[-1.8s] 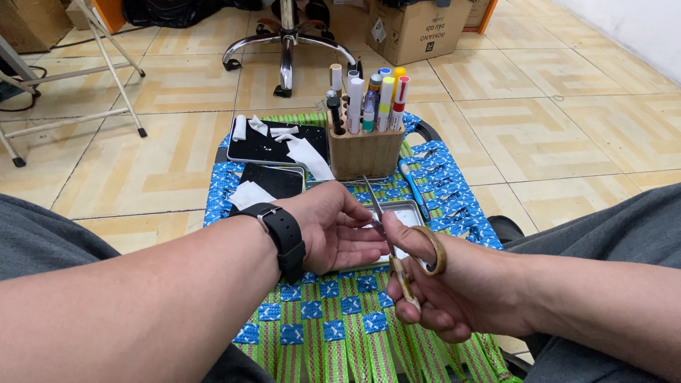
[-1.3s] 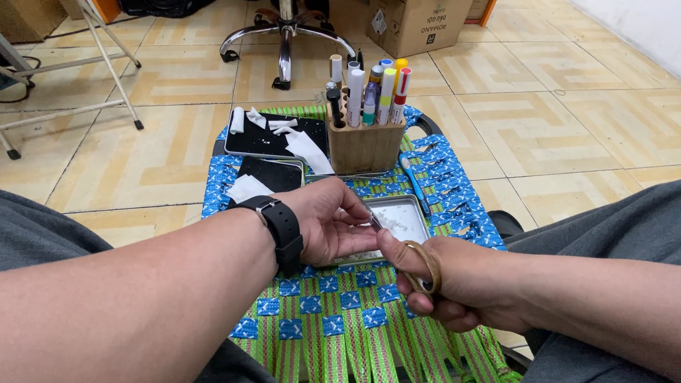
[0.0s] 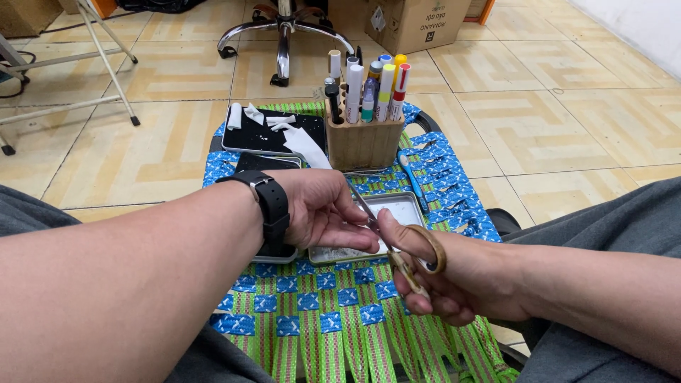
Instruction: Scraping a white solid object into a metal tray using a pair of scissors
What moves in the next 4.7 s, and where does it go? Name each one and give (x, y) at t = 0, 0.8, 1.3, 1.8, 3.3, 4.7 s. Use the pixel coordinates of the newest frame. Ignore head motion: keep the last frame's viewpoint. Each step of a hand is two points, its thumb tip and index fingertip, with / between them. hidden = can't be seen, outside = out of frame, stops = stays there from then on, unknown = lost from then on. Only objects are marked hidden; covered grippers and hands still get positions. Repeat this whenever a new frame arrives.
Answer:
scissors with brass-colored handles: (387, 243) (384, 236) (386, 235) (422, 223) (385, 235) (386, 236)
left hand: (360, 225)/(372, 227) (357, 220)/(362, 226) (361, 219)/(368, 224) (374, 236)/(384, 229) (364, 219)/(370, 220) (360, 225)/(371, 224)
right hand: (379, 211)/(404, 289) (372, 219)/(408, 285) (373, 221)/(401, 293) (405, 202)/(431, 277) (373, 222)/(410, 286) (376, 219)/(400, 290)

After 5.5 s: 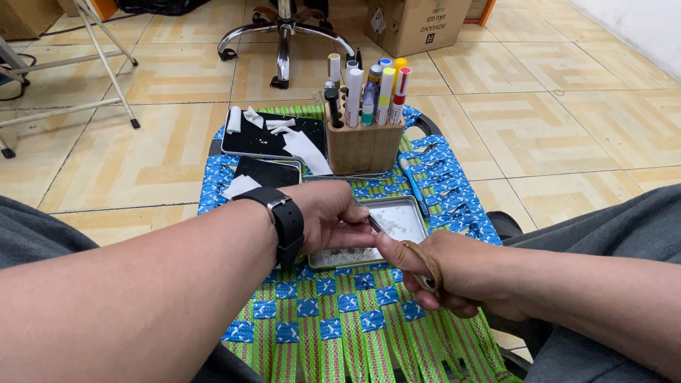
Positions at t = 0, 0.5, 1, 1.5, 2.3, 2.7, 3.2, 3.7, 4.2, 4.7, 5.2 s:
scissors with brass-colored handles: (389, 238) (395, 234) (405, 235) (438, 225) (432, 222) (403, 224) (386, 242) (393, 250) (393, 248) (394, 232) (391, 245)
left hand: (364, 218)/(368, 219) (333, 170)/(358, 218) (326, 154)/(344, 209) (372, 234)/(388, 228) (360, 204)/(357, 210) (355, 200)/(351, 194) (361, 210)/(361, 211) (357, 210)/(356, 215) (362, 220)/(347, 199) (361, 211)/(342, 189) (366, 214)/(348, 208)
right hand: (371, 235)/(429, 296) (397, 202)/(416, 291) (406, 204)/(430, 292) (428, 199)/(468, 269) (429, 190)/(458, 267) (403, 192)/(421, 278) (372, 236)/(423, 306) (370, 257)/(437, 308) (372, 256)/(435, 303) (373, 222)/(411, 290) (369, 248)/(412, 296)

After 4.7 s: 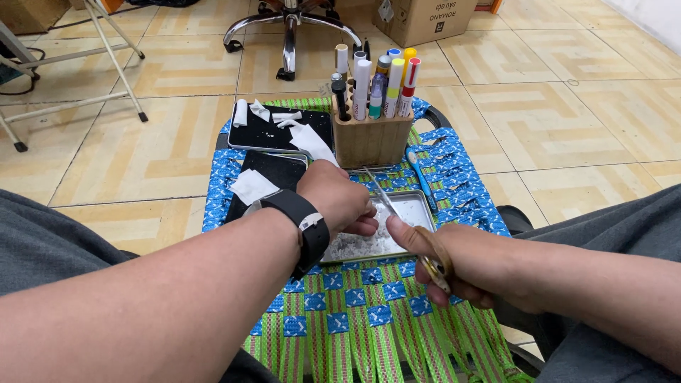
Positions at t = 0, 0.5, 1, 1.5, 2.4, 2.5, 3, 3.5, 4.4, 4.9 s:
scissors with brass-colored handles: (402, 226) (399, 238) (403, 242) (401, 239) (404, 223) (409, 223) (420, 227) (415, 223) (399, 237) (398, 228)
left hand: (368, 205)/(349, 182) (373, 208)/(355, 202) (366, 216)/(315, 176) (359, 199)/(332, 183) (355, 194)/(352, 196) (355, 202)/(352, 205) (389, 232)/(369, 216) (370, 203)/(369, 208) (368, 210)/(367, 219) (373, 205)/(367, 213)
right hand: (382, 216)/(419, 284) (376, 241)/(421, 290) (378, 246)/(434, 292) (381, 246)/(435, 288) (382, 219)/(427, 279) (390, 221)/(435, 278) (407, 205)/(438, 275) (405, 197)/(433, 288) (383, 225)/(424, 288) (387, 211)/(417, 281)

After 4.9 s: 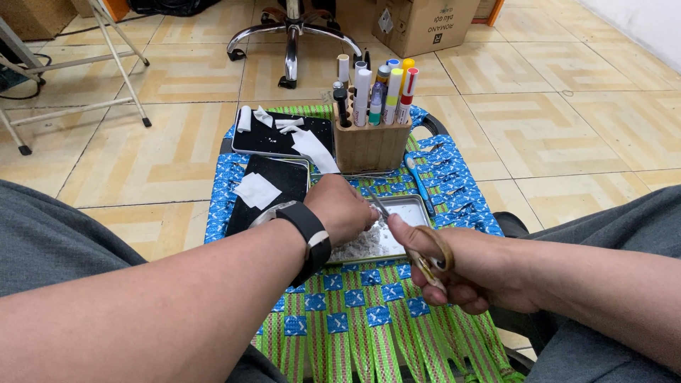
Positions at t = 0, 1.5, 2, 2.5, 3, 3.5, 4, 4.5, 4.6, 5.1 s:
left hand: (372, 209)/(366, 217) (368, 223)/(375, 214) (373, 222)/(366, 221) (373, 220)/(365, 217) (378, 217)/(370, 217) (379, 216)/(368, 210) (374, 213)/(367, 211) stops
right hand: (385, 213)/(414, 282) (382, 222)/(413, 288) (374, 235)/(417, 291) (381, 251)/(426, 292) (375, 226)/(414, 289) (377, 222)/(415, 290) (376, 225)/(414, 290) (379, 229)/(420, 290) (375, 223)/(414, 289) (374, 234)/(419, 292)

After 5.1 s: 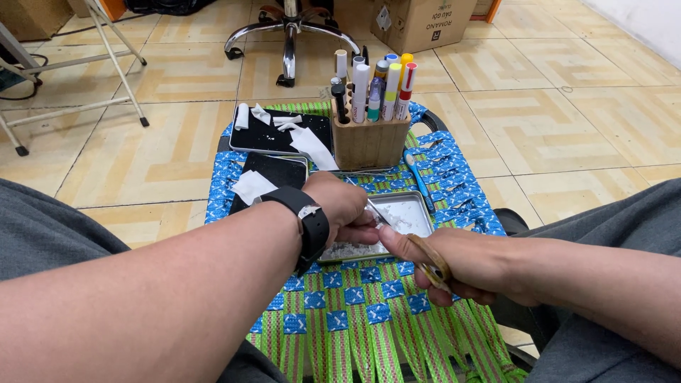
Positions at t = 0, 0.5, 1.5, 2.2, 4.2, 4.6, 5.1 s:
scissors with brass-colored handles: (394, 232) (399, 238) (402, 239) (403, 242) (412, 236) (446, 235) (449, 244)
left hand: (373, 210)/(369, 210) (373, 212)/(368, 211) (383, 212)/(369, 213) (376, 211)/(374, 213) (364, 237)/(371, 196) (342, 240)/(337, 239) (340, 234)/(332, 225)
right hand: (375, 231)/(420, 289) (377, 245)/(425, 289) (382, 251)/(434, 288) (380, 253)/(438, 289) (400, 263)/(465, 274) (431, 264)/(506, 269) (445, 282)/(515, 273)

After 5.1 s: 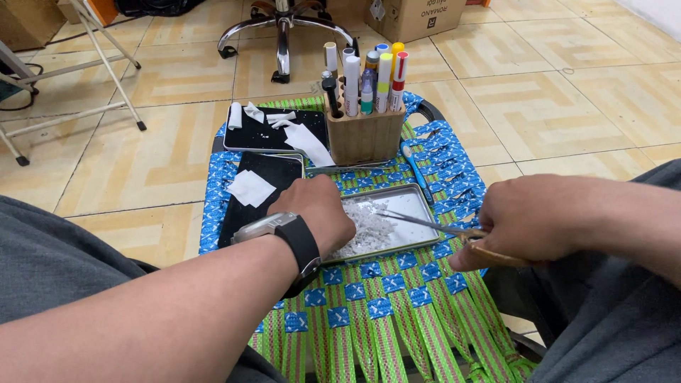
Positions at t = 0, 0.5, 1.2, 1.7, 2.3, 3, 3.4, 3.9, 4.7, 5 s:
scissors with brass-colored handles: (449, 230) (451, 230) (469, 224) (472, 221) (411, 224) (402, 236) (406, 242) (400, 238) stops
small white solid piece: hidden hidden hidden hidden (371, 204) (382, 220) (377, 222) (371, 212) hidden hidden
left hand: (339, 225)/(331, 216) (338, 223)/(334, 213) (333, 227)/(331, 212) (380, 230)/(374, 197) (377, 214)/(372, 210) (372, 230)/(361, 232) (382, 232)/(381, 225) (369, 220)/(379, 215) (360, 192)/(359, 213) (360, 183)/(355, 205)
right hand: (446, 268)/(518, 256) (467, 268)/(520, 254) (501, 258)/(540, 246) (526, 248)/(557, 236) (403, 209)/(445, 284) (381, 238)/(430, 287) (382, 259)/(444, 289) (373, 248)/(431, 287) (381, 250)/(445, 279) (371, 245)/(438, 286)

